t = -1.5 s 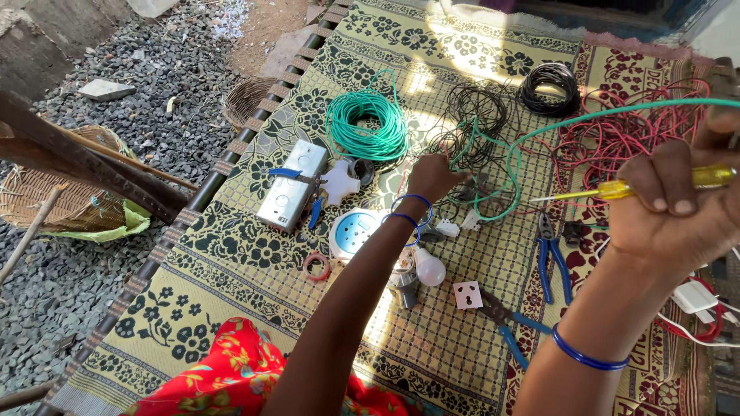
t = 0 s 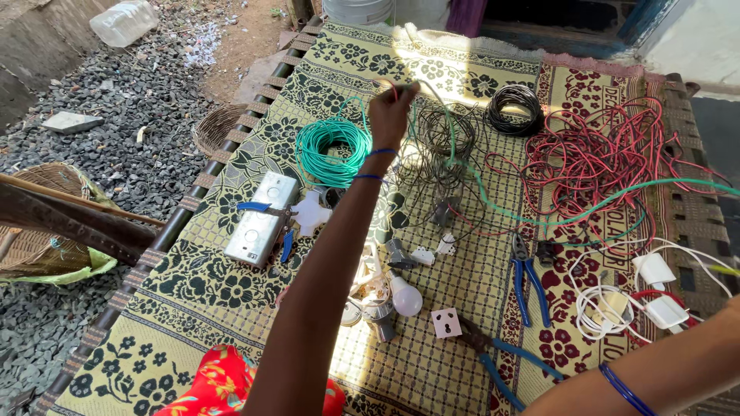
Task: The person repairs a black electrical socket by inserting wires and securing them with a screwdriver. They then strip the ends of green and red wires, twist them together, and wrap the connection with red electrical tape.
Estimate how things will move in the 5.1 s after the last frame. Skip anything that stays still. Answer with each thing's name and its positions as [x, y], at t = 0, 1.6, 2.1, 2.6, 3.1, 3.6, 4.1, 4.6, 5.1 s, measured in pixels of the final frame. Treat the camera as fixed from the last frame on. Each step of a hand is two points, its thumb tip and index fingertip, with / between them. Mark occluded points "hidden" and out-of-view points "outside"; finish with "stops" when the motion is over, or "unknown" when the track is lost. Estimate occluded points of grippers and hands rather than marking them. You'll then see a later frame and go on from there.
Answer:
yellow screwdriver: [725, 270] hidden hidden hidden [485, 220] hidden hidden hidden hidden
green wire piece: [543, 223] hidden hidden hidden [410, 225] [416, 219] [428, 200] [327, 177] [403, 178]
red wire piece: [393, 89] hidden hidden hidden [376, 252] [345, 222] [301, 178] [334, 183] [383, 232]
tangled thin black wire with plug: [439, 173] [431, 194] [391, 201] [379, 209] [375, 201] [379, 191] [416, 178] [436, 224] [436, 224]
right hand: [666, 205]/[686, 188] [468, 189]/[475, 192] [400, 190]/[411, 158] [388, 196]/[393, 195] [415, 171]/[415, 181] [424, 167]/[421, 178] [504, 162]/[502, 171] [535, 196]/[546, 194] [427, 151]/[432, 151]

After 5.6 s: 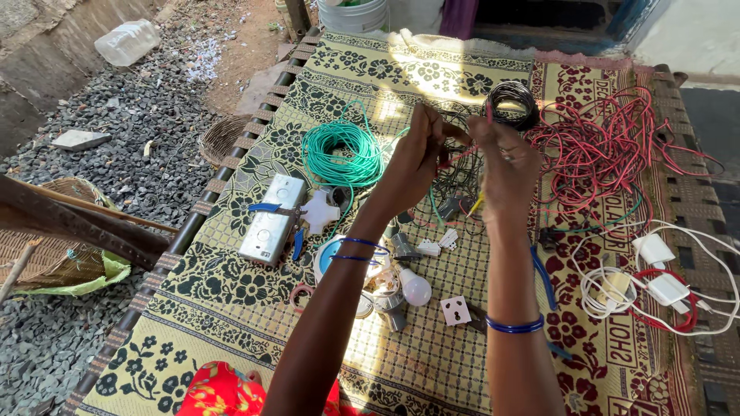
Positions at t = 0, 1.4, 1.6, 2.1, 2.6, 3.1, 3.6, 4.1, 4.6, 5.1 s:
yellow screwdriver: [476, 205] [496, 185] [557, 158] [685, 175] [605, 174] [510, 206] hidden hidden hidden hidden
green wire piece: [430, 191] [404, 130] [502, 131] [554, 138] [590, 74] [457, 200] [421, 180] [463, 202] [404, 211] [388, 206]
red wire piece: [457, 156] [463, 170] [502, 137] [566, 150] [542, 190] [479, 206] [420, 214] [381, 207] [386, 200] [371, 195]
left hand: [435, 146]/[434, 134] [474, 123]/[473, 126] [480, 151]/[478, 169] [416, 134]/[413, 131] [373, 65]/[374, 67] [502, 141]/[504, 133] [497, 155]/[508, 147] [474, 181]/[480, 167] [481, 180]/[490, 170] [464, 177]/[467, 176]
right hand: [479, 128]/[475, 124] [480, 114]/[479, 113] [580, 78]/[578, 81] outside [679, 108]/[675, 108] [537, 147]/[533, 144] [499, 178]/[501, 158] [483, 175]/[489, 155] [504, 167]/[505, 162] [495, 182]/[497, 166]

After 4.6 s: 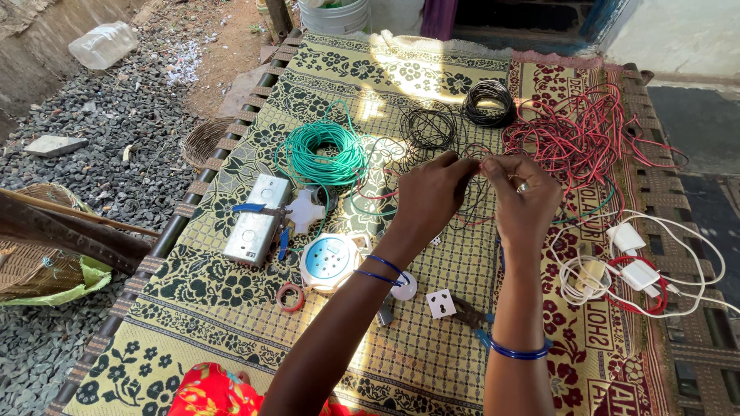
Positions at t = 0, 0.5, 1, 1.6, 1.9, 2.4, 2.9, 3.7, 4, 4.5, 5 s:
green wire piece: [391, 208] [375, 203] [353, 203] [354, 196] [348, 197] [353, 195] [371, 181] [371, 181] [375, 181] [450, 177] [456, 175]
red wire piece: [372, 196] [357, 192] [355, 185] [346, 182] [345, 183] [347, 181] [361, 204] [360, 198] [364, 202] [449, 163] [450, 167]
left hand: [466, 176]/[475, 166] [450, 173]/[453, 172] [447, 177]/[452, 177] [440, 180]/[447, 171] [438, 180]/[442, 173] [446, 185]/[452, 173] [450, 176]/[448, 171] [449, 181]/[451, 176] [447, 178]/[449, 176] [447, 177]/[453, 163] [447, 178]/[456, 173]
right hand: [488, 163]/[488, 158] [480, 177]/[482, 161] [466, 174]/[470, 168] [476, 174]/[473, 176] [469, 182]/[471, 165] [473, 173]/[474, 177] [459, 191]/[460, 176] [479, 171]/[468, 187] [462, 189]/[465, 174] [468, 178]/[470, 176] [475, 180]/[478, 178]

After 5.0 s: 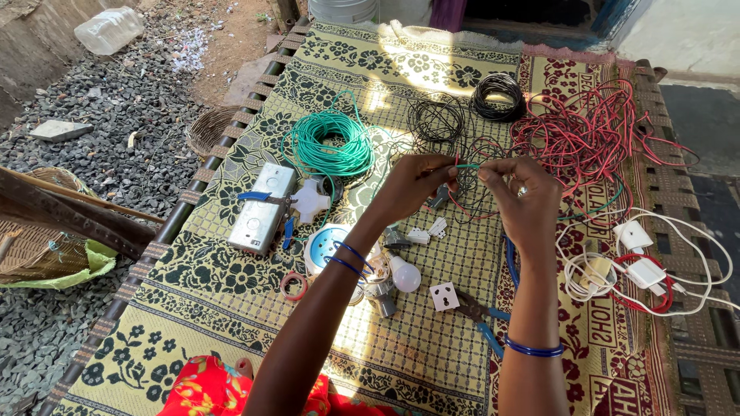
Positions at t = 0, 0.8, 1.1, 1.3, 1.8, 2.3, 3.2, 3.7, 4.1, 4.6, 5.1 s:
yellow screwdriver: hidden [499, 224] [493, 224] [488, 224] [484, 218] [496, 215] [505, 213] [518, 219] [503, 223] [483, 227] [494, 220]
green wire piece: [462, 168] [446, 170] [388, 169] [386, 174] [386, 174] [385, 179] [388, 168] [384, 169] [382, 186] [381, 193] [380, 175]
red wire piece: [457, 159] [376, 200] [325, 176] [300, 164] [351, 199] [342, 195] [441, 255] [409, 256] [433, 262] [449, 260] [440, 243]
left hand: [454, 170]/[462, 166] [458, 175]/[464, 167] [451, 185]/[460, 169] [453, 178]/[457, 164] [461, 174]/[464, 166] [464, 174]/[472, 168] [472, 168]/[473, 163] [475, 180]/[476, 170] [465, 163]/[467, 144] [460, 165]/[473, 149] [467, 176]/[483, 162]
right hand: [482, 173]/[485, 171] [479, 172]/[491, 163] [483, 168]/[484, 162] [470, 181]/[481, 157] [480, 172]/[491, 156] [486, 178]/[490, 161] [492, 173]/[507, 155] [497, 171]/[502, 158] [485, 170]/[487, 162] [474, 166]/[487, 150] [495, 160]/[490, 150]

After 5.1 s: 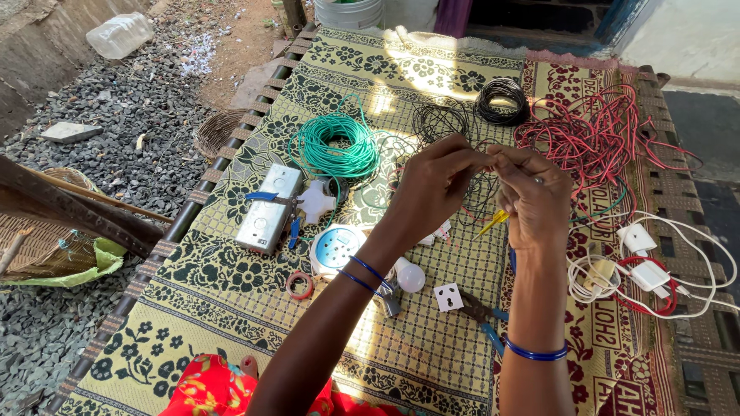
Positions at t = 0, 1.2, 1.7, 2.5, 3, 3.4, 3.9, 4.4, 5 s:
yellow screwdriver: [498, 217] [523, 198] [516, 196] [503, 175] [495, 171] [498, 153] [486, 151] [482, 145] [522, 48]
green wire piece: [387, 173] [455, 181] [453, 176] [459, 173] [448, 146] [450, 136] [442, 99] [433, 121] [448, 71]
red wire piece: [445, 239] [433, 224] [450, 218] [465, 207] [459, 199] [466, 214] [410, 133] [376, 132] [457, 46]
left hand: [472, 174]/[488, 160] [451, 157]/[459, 144] [457, 154]/[453, 150] [455, 161]/[460, 140] [455, 148]/[448, 127] [452, 148]/[458, 127] [424, 119]/[429, 107] [430, 104]/[417, 128] [455, 73]/[456, 63]
right hand: [499, 159]/[494, 150] [524, 135]/[526, 127] [517, 122]/[522, 118] [530, 101]/[529, 107] [518, 95]/[519, 97] [514, 74]/[514, 78] [505, 70]/[504, 73] [501, 57]/[503, 60] outside

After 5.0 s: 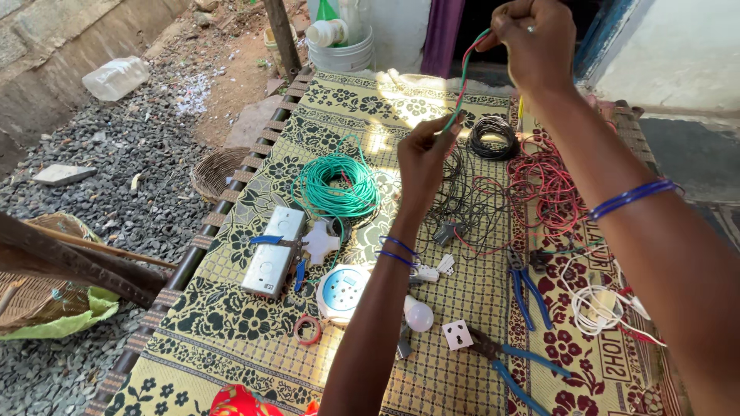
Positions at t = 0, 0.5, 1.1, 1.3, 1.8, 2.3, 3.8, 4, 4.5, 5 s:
yellow screwdriver: [520, 104] [546, 83] [545, 79] [548, 87] [516, 115] [526, 90] [532, 92] [530, 82] [561, 76] [545, 90]
green wire piece: [451, 124] [480, 122] [503, 144] [489, 168] [467, 163] [492, 141] [496, 175] [504, 157] [515, 152] [503, 155]
red wire piece: [459, 102] [475, 158] [512, 123] [495, 119] [450, 210] [486, 149] [503, 123] [518, 197] [511, 222] [507, 216]
left hand: [458, 126]/[458, 115] [476, 135]/[489, 135] [505, 157]/[508, 149] [504, 135]/[499, 111] [468, 72]/[486, 75] [500, 109]/[493, 93] [475, 127]/[481, 126] [500, 151]/[511, 148] [514, 164]/[519, 164] [508, 157]/[516, 136]
right hand: [498, 13]/[496, 15] [538, 6]/[538, 16] [539, 0]/[536, 1] [512, 23]/[507, 18] [503, 25]/[489, 41] outside/[527, 10] outside/[538, 12] outside outside/[528, 28] outside/[527, 25]

